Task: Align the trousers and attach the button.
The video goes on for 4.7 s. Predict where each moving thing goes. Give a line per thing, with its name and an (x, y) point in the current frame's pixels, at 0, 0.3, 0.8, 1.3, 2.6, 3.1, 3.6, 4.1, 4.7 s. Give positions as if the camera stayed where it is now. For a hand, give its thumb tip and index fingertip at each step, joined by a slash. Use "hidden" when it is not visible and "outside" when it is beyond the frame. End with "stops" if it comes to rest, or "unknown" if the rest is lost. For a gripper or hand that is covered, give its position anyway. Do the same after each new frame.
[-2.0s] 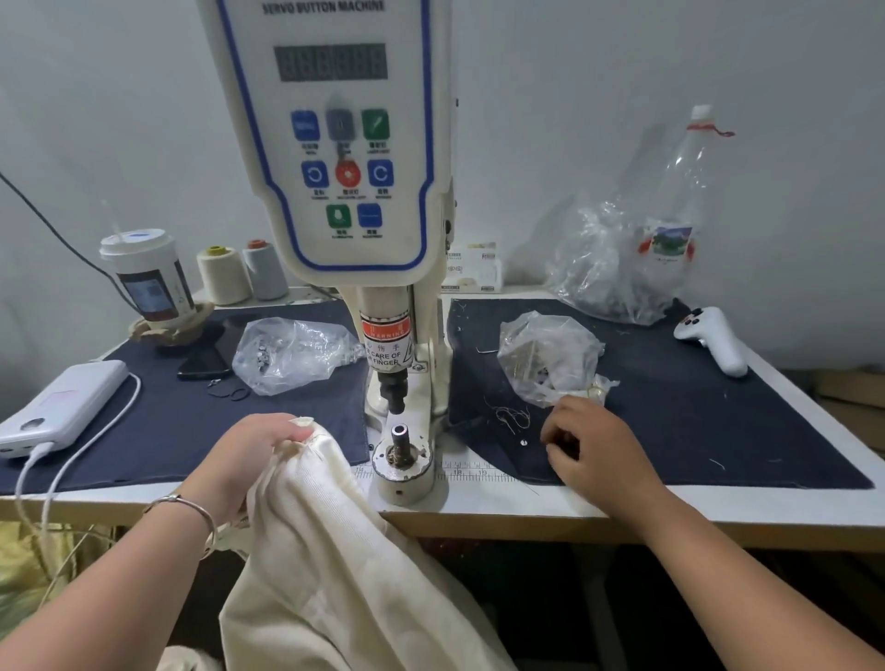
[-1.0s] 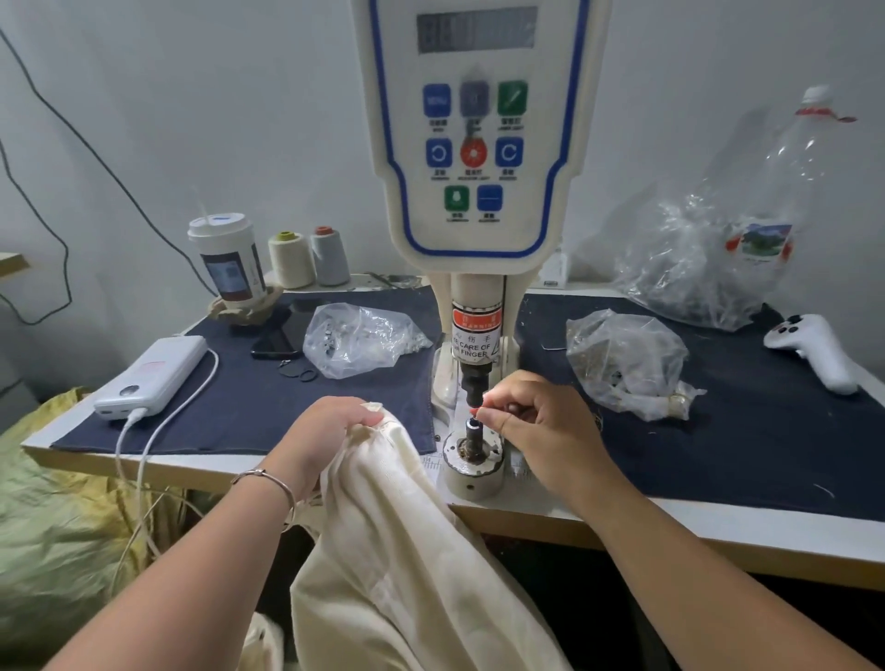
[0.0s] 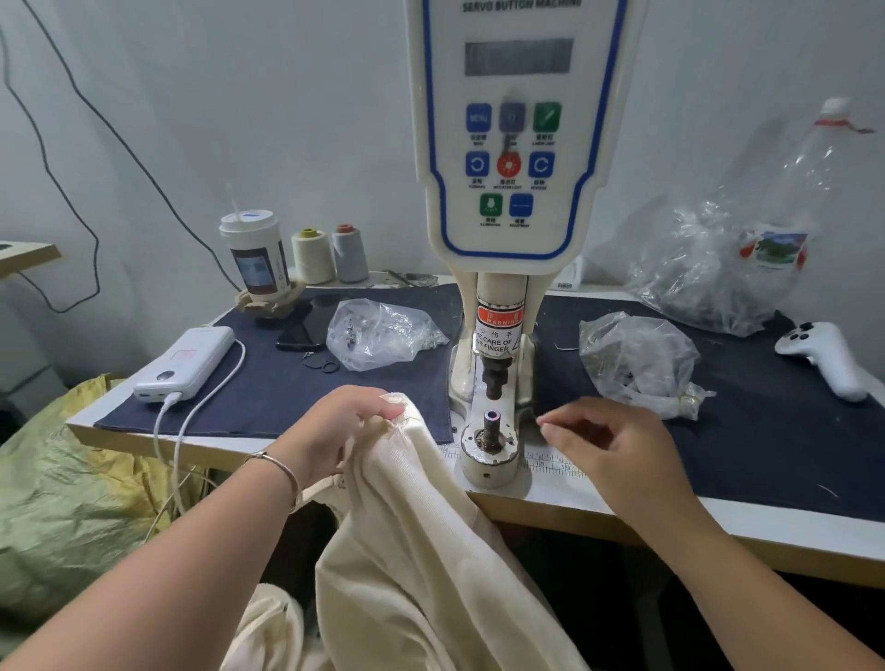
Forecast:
cream trousers: (422, 553) (440, 618) (527, 661) (567, 632) (513, 532) (512, 539) (512, 542) stops
left hand: (406, 413)/(383, 417) (446, 473)/(449, 493) (523, 541)/(515, 519) (509, 520)/(498, 530) (477, 409)/(465, 435) (467, 416)/(474, 441) (467, 408)/(461, 435) (471, 417)/(470, 440) (464, 411)/(464, 439)
right hand: (545, 427)/(538, 427) (514, 483)/(508, 452) (598, 574)/(554, 544) (584, 512)/(563, 514) (539, 415)/(537, 418) (541, 425)/(554, 410) (545, 428)/(558, 411) (543, 427)/(557, 410) (545, 420)/(559, 405)

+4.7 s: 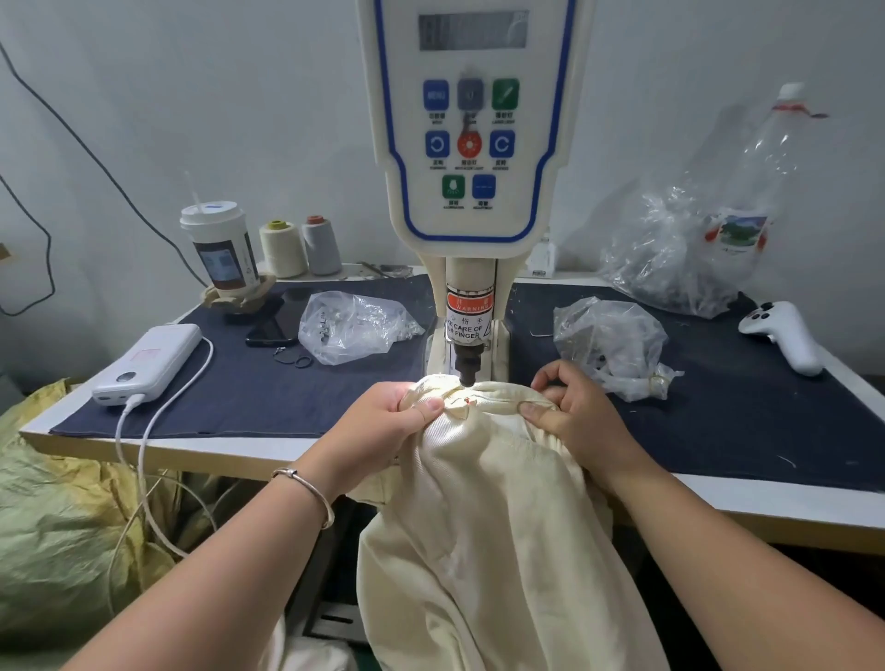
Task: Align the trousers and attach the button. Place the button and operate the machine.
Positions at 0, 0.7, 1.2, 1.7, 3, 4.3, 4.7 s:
cream trousers: (491, 533) (483, 598) outside outside (382, 492) (386, 510) (386, 515)
left hand: (439, 401)/(439, 428) (389, 477)/(408, 498) (530, 546)/(513, 501) (508, 632)/(473, 592) (352, 435)/(348, 422) stops
right hand: (520, 406)/(533, 390) (526, 487)/(561, 452) (511, 520)/(529, 443) (597, 602)/(549, 559) (602, 367)/(602, 370) (467, 393)/(472, 403) (463, 387)/(465, 398)

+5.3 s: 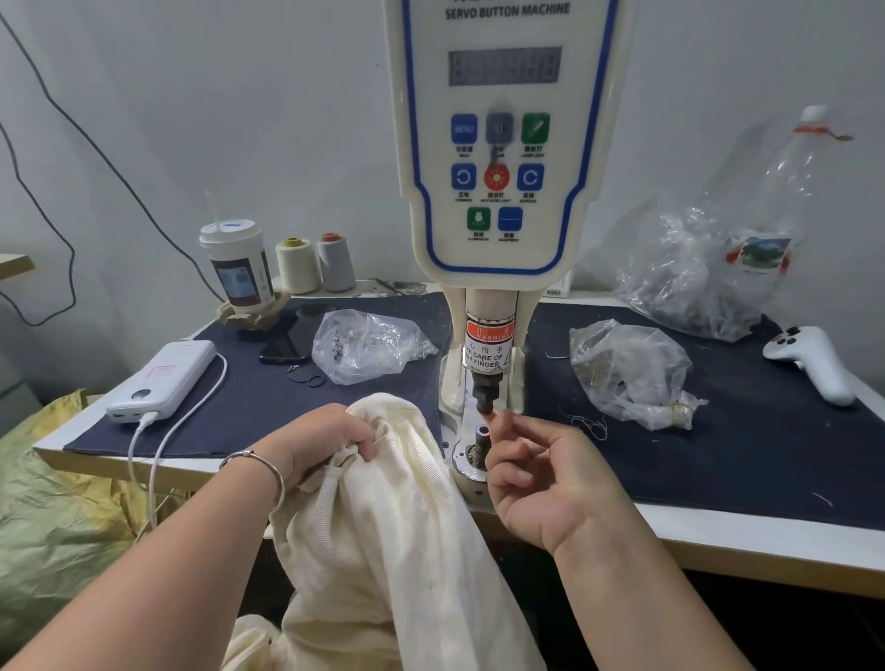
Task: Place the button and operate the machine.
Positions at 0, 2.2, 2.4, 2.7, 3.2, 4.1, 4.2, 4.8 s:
cream trousers: (401, 546) hidden (376, 528) (384, 548) (391, 532) (391, 516) (388, 510) (393, 503)
small silver rivet tack: hidden hidden hidden hidden (534, 460) (481, 425) (481, 420) (483, 428)
right hand: (498, 417)/(475, 412) (338, 348)/(332, 352) (345, 334)/(344, 344) (322, 339)/(319, 353) (529, 466)/(532, 473) (481, 417)/(488, 420) (481, 420)/(487, 425) (482, 427)/(481, 419)

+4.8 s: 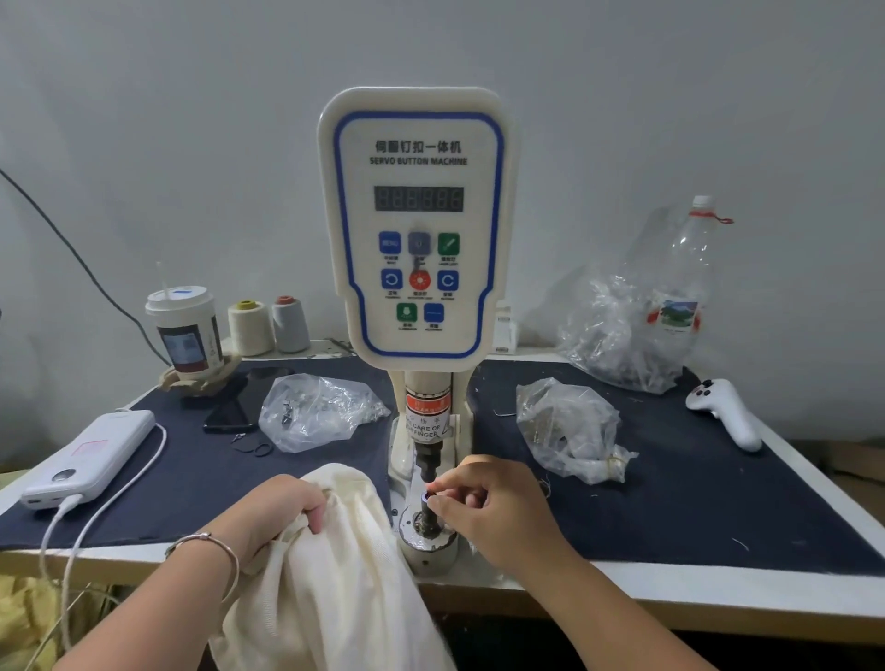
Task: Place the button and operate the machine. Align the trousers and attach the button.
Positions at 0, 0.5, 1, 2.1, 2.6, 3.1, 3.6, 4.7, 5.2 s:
cream trousers: (339, 581) (325, 622) outside (435, 624) (427, 617) (426, 622) (427, 622) (429, 629) (429, 642)
left hand: (309, 530)/(300, 514) (266, 628)/(289, 587) outside (404, 523)/(407, 551) (387, 473)/(377, 501) (398, 517)/(380, 520) (390, 517)/(385, 523) (394, 527)/(388, 518) (400, 526)/(385, 518)
right hand: (426, 495)/(425, 486) (442, 541)/(462, 544) outside/(405, 657) (470, 476)/(454, 490) (456, 454)/(442, 479) (460, 462)/(482, 492) (463, 465)/(480, 493) stops

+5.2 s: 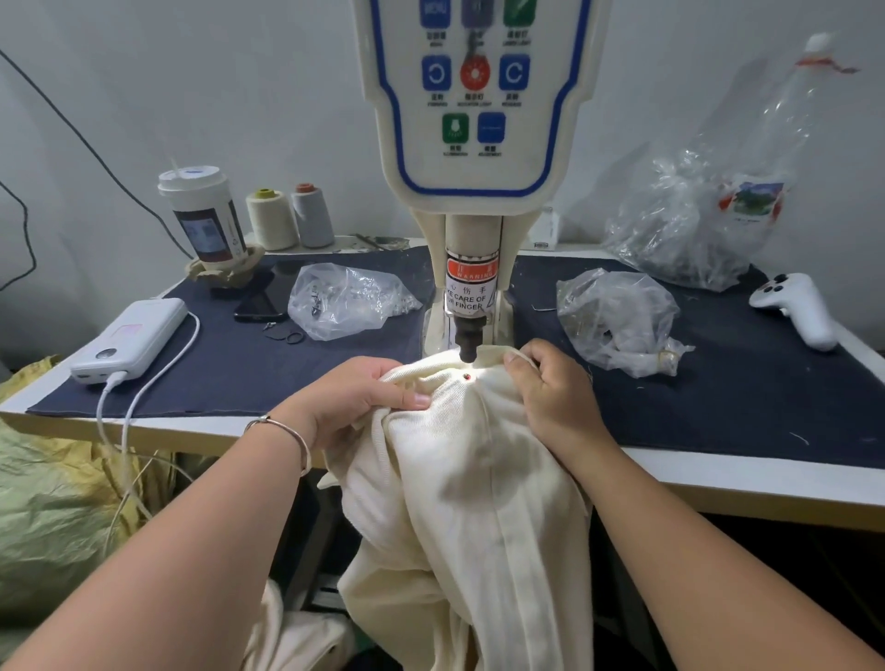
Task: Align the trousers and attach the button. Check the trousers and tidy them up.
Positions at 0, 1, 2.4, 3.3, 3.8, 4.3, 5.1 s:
cream trousers: (467, 512) (476, 553) hidden hidden hidden hidden outside
small bronze button cap: (466, 376) (474, 399) hidden hidden hidden hidden hidden
left hand: (438, 409)/(423, 399) (421, 428)/(437, 440) outside unknown
right hand: (509, 349)/(525, 381) (513, 401)/(505, 417) outside unknown

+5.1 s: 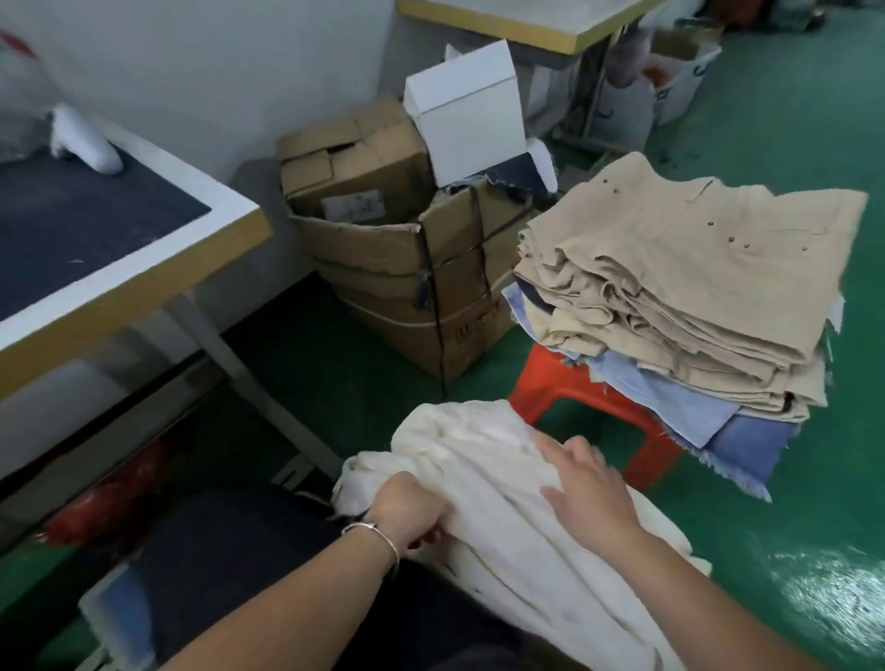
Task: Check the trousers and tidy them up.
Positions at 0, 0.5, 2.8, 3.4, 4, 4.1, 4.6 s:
cream trousers: (505, 505) (225, 582) hidden hidden hidden hidden hidden
left hand: (434, 517)/(439, 531) outside outside unknown
right hand: (546, 483)/(530, 436) (57, 518)/(38, 544) outside unknown

